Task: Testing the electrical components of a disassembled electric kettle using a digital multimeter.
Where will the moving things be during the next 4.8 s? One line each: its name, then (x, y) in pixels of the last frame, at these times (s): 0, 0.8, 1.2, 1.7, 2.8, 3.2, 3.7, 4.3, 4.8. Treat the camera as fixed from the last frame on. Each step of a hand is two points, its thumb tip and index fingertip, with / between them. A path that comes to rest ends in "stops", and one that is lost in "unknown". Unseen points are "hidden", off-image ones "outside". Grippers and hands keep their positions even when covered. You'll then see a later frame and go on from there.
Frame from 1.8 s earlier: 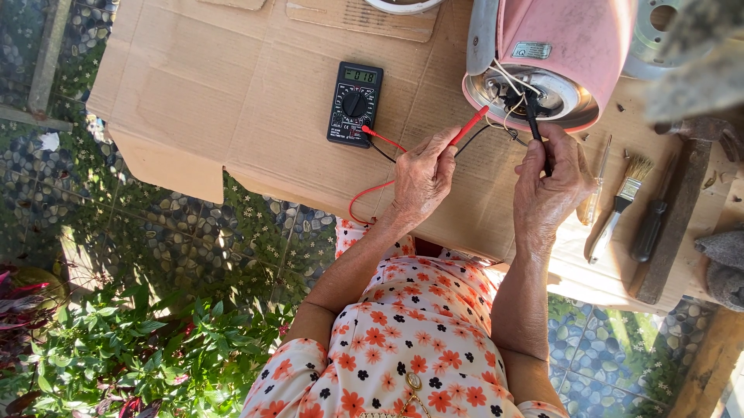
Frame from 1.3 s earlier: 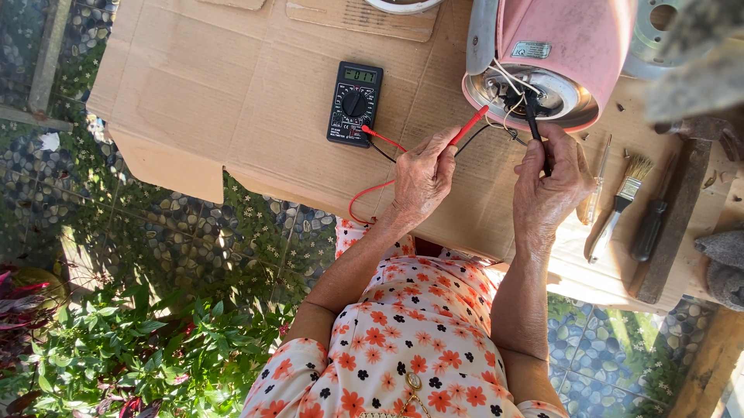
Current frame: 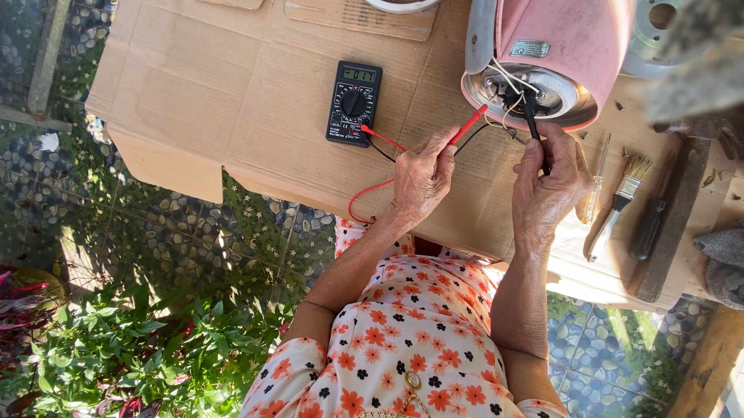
red multimeter probe: (466, 125) (467, 126) (478, 133) (464, 134) (474, 155) stops
black multimeter probe: (534, 129) (531, 129) (545, 137) (543, 132) (545, 131) (541, 139) (523, 164) stops
left hand: (448, 147)/(461, 130) (448, 148)/(461, 132) (455, 158)/(470, 141) (445, 157)/(459, 141) (457, 172)/(472, 159) stops
right hand: (540, 138)/(538, 124) (536, 139)/(534, 126) (549, 149)/(551, 138) (549, 141)/(550, 129) (551, 140)/(553, 128) (545, 149)/(548, 138) (526, 170)/(528, 159) stops

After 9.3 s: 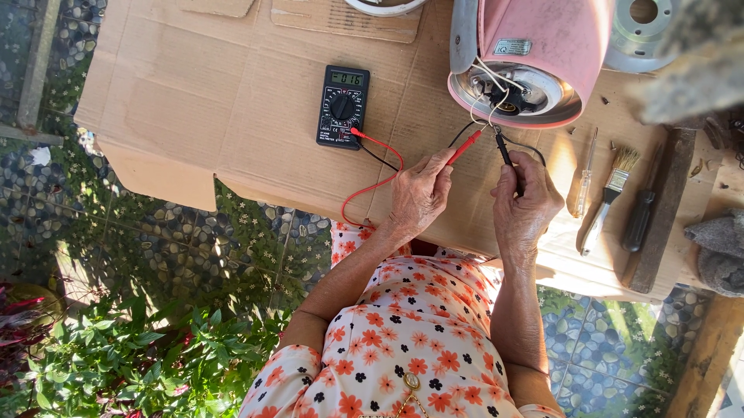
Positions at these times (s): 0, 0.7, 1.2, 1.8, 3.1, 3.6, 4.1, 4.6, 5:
red multimeter probe: (462, 149) (457, 151) (477, 123) (479, 120) (478, 120) (479, 121) (478, 121) (476, 123) (473, 125)
black multimeter probe: (508, 159) (519, 158) (535, 129) stops
left hand: (445, 168)/(457, 155) (441, 172)/(454, 158) (456, 148)/(469, 132) (459, 146)/(471, 128) (457, 146)/(469, 129) stops
right hand: (511, 165)/(511, 155) (524, 165)/(525, 155) (540, 137)/(540, 126) (541, 138)/(540, 126) (535, 138)/(536, 126) stops

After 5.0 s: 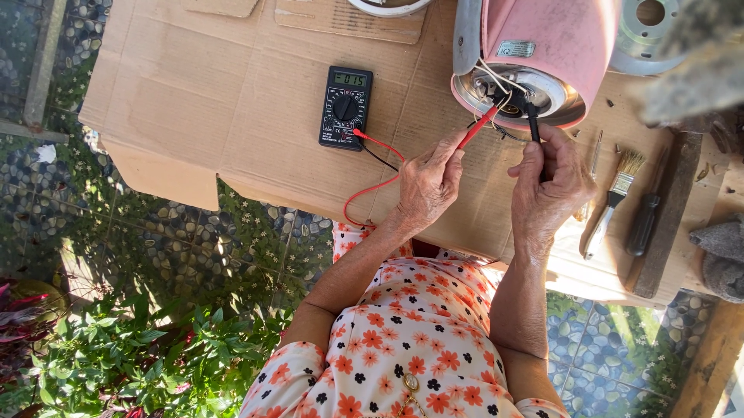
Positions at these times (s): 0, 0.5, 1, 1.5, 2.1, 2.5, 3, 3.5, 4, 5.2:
red multimeter probe: (475, 128) (457, 131) stops
black multimeter probe: (535, 132) (534, 135) (534, 136) (534, 137) (527, 151) (506, 167) stops
left hand: (457, 152)/(470, 137) (440, 152)/(452, 137) stops
right hand: (536, 142)/(537, 130) (537, 144)/(539, 133) (536, 145)/(538, 134) (537, 146)/(539, 136) (528, 159)/(532, 148) (511, 172)/(512, 161) stops

